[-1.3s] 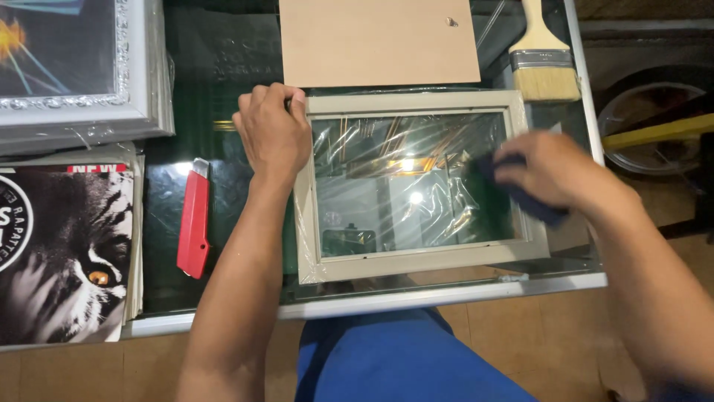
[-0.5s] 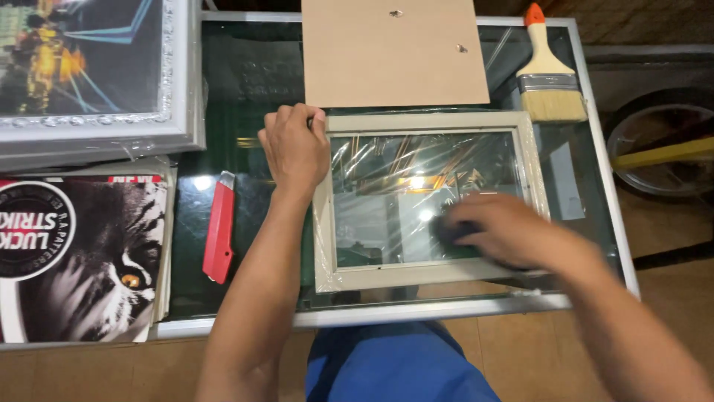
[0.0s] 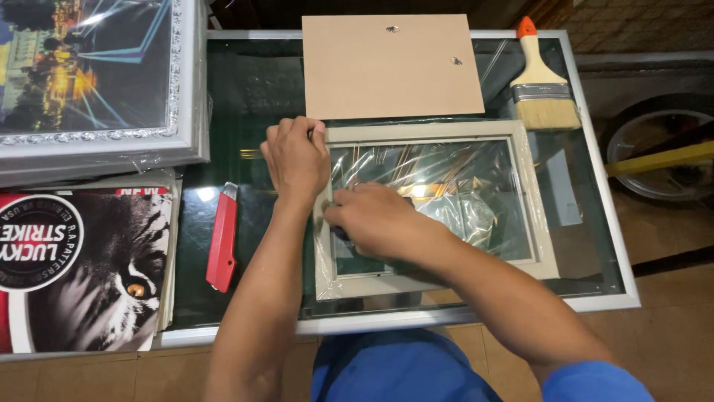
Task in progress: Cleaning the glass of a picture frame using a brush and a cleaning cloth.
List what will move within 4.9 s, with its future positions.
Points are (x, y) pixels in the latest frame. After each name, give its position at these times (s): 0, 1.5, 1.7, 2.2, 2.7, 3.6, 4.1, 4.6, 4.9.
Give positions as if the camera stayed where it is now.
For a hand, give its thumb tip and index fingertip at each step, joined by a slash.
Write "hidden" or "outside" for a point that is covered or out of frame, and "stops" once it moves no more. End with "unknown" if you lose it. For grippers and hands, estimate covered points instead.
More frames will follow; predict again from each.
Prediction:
dark blue cleaning cloth: (355, 223) (406, 184) (509, 181) (344, 157) (350, 235) (520, 199) (398, 240) (498, 193) (337, 193)
right hand: (366, 238)/(347, 227) (405, 188)/(398, 175) (490, 167)/(495, 154) (344, 166)/(340, 155) (355, 240)/(351, 236) (505, 180)/(496, 173) (404, 252)/(387, 246) (501, 194)/(502, 181) (497, 189)/(503, 175)

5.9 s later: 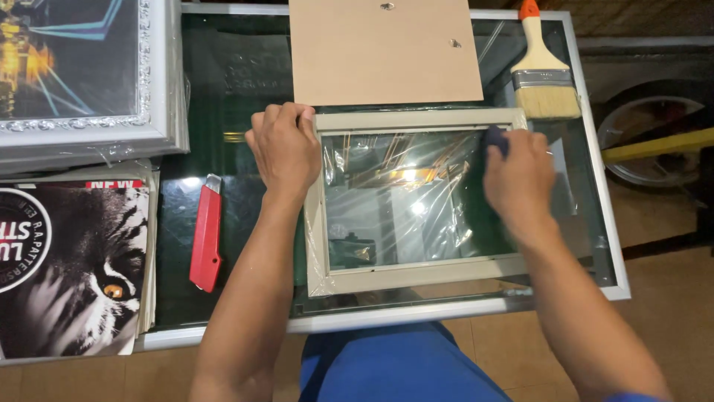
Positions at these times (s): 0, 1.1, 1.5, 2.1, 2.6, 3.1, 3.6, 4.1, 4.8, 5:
dark blue cleaning cloth: (500, 151) (476, 156) (383, 155) (497, 163) (327, 183) (433, 210) (338, 178) (442, 176) (376, 171) (465, 178)
left hand: (307, 113)/(309, 119) (307, 112)/(309, 117) (306, 116)/(307, 119) (310, 115)/(310, 120) (307, 114)/(305, 113) (409, 187)/(431, 143) (341, 151)/(331, 124) (463, 155)/(460, 134) (376, 145)/(364, 137) (466, 141)/(458, 132)
right hand: (492, 154)/(505, 143) (472, 155)/(478, 144) (377, 161)/(381, 144) (489, 167)/(505, 146) (327, 195)/(322, 167) (457, 180)/(428, 167) (503, 132)/(517, 114) (499, 137)/(509, 113) (506, 133)/(509, 111) (508, 133)/(509, 109)

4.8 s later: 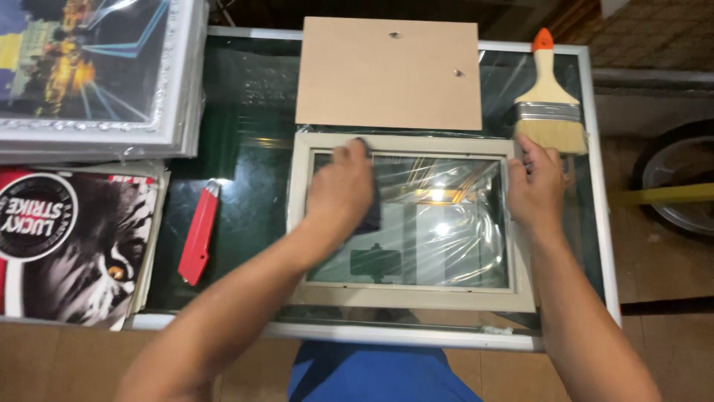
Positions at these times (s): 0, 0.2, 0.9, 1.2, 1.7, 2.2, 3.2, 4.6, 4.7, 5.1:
dark blue cleaning cloth: (364, 192) (457, 206) (360, 204) (486, 231) (351, 222) (471, 237) (409, 244) (462, 212) (481, 204) (479, 224)
left hand: (365, 167)/(354, 158) (461, 168)/(455, 159) (360, 181)/(347, 171) (497, 190)/(492, 182) (353, 196)/(337, 188) (482, 205)/(471, 195) (414, 215)/(409, 207) (483, 176)/(467, 166) (499, 172)/(484, 159) (488, 218)/(479, 201)

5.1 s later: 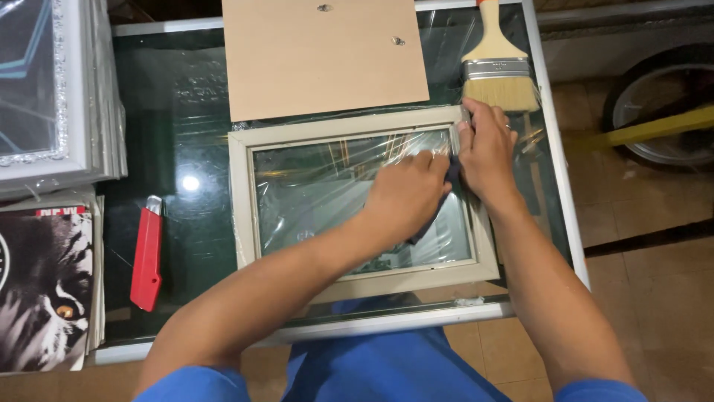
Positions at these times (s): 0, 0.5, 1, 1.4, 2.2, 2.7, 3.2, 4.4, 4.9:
dark blue cleaning cloth: (437, 195) (344, 247) (411, 198) (299, 208) (286, 209) (445, 177) (347, 203) (426, 199) (389, 214)
left hand: (446, 188)/(435, 171) (339, 250)/(357, 243) (440, 212)/(437, 216) (292, 184)/(279, 169) (277, 189)/(257, 182) (435, 140)/(430, 133) (336, 173)/(329, 166) (420, 156)/(417, 148) (381, 179)/(379, 172)

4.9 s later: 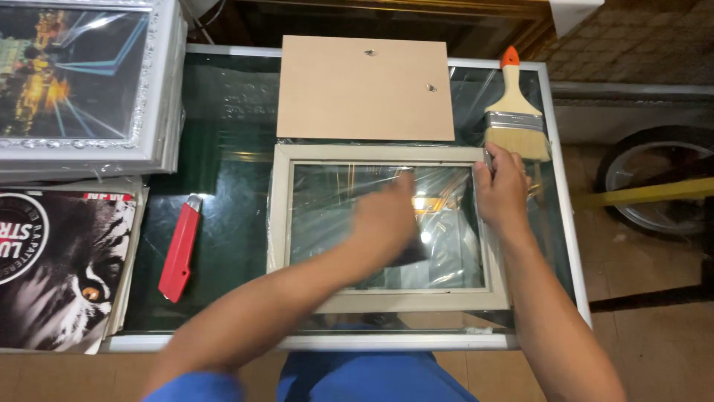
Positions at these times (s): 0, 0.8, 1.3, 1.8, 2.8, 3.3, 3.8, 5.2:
dark blue cleaning cloth: (406, 234) (404, 261) (463, 166) (465, 267) (393, 198) (306, 244) (441, 224) (395, 198)
left hand: (402, 201)/(399, 195) (405, 235)/(402, 229) (450, 161)/(448, 159) (474, 261)/(482, 246) (289, 152)/(285, 150) stops
right hand: (476, 165)/(485, 147) (475, 165)/(485, 145) (480, 164)/(485, 152) (479, 162)/(487, 149) (383, 193)/(394, 173) (307, 262)/(300, 254) (436, 232)/(446, 212) (389, 198)/(394, 181)

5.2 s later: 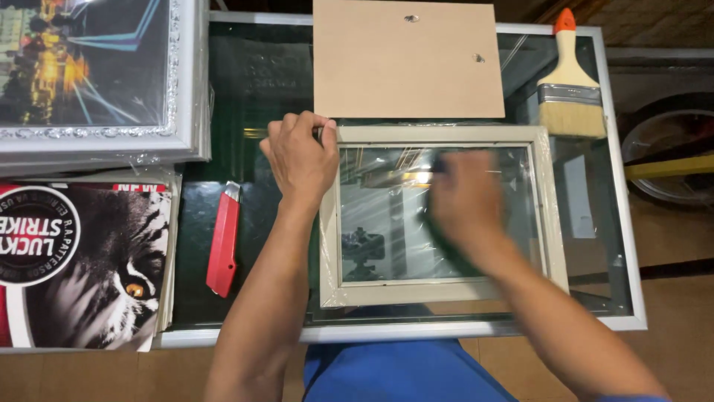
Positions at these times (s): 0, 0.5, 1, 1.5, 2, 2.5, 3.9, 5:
dark blue cleaning cloth: (444, 179) (375, 258) (454, 245) (521, 230) (370, 216) (379, 189) hidden (368, 246)
right hand: (438, 179)/(443, 161) (385, 277)/(368, 267) (475, 263)/(449, 262) (521, 243)/(511, 243) (369, 227)/(358, 218) (363, 185)/(360, 168) (341, 163)/(345, 152) (382, 267)/(371, 271)

